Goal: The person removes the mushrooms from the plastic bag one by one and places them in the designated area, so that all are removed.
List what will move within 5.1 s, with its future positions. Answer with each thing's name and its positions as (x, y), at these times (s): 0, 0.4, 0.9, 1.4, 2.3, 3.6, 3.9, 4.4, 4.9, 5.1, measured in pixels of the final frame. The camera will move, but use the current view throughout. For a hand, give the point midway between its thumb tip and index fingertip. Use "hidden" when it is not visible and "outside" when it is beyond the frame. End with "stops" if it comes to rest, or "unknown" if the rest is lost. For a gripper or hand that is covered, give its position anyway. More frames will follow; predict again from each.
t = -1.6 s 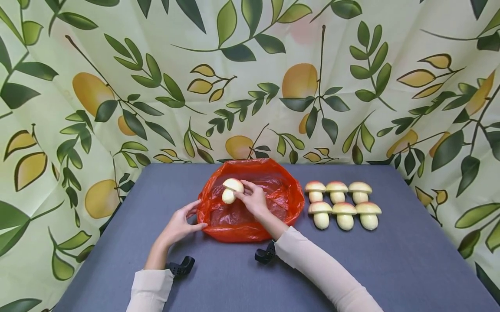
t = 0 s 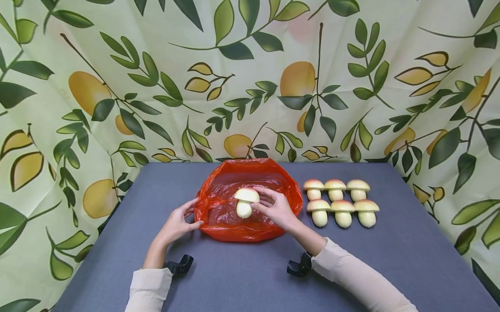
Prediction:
cream mushroom with reddish cap: (245, 201) (250, 205) (256, 206) (270, 212) (293, 215) (314, 229) (317, 234) (321, 239) stops
right hand: (254, 197) (259, 200) (266, 203) (279, 207) (303, 210) (323, 225) (326, 230) (330, 234) stops

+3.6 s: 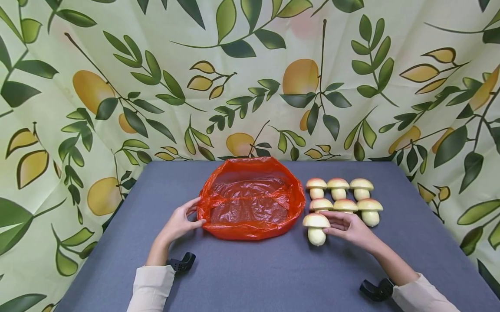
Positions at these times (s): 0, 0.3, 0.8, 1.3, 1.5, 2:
cream mushroom with reddish cap: (316, 228) (320, 233) (323, 238) (326, 239) (327, 238) hidden
right hand: (326, 224) (329, 229) (333, 233) stops

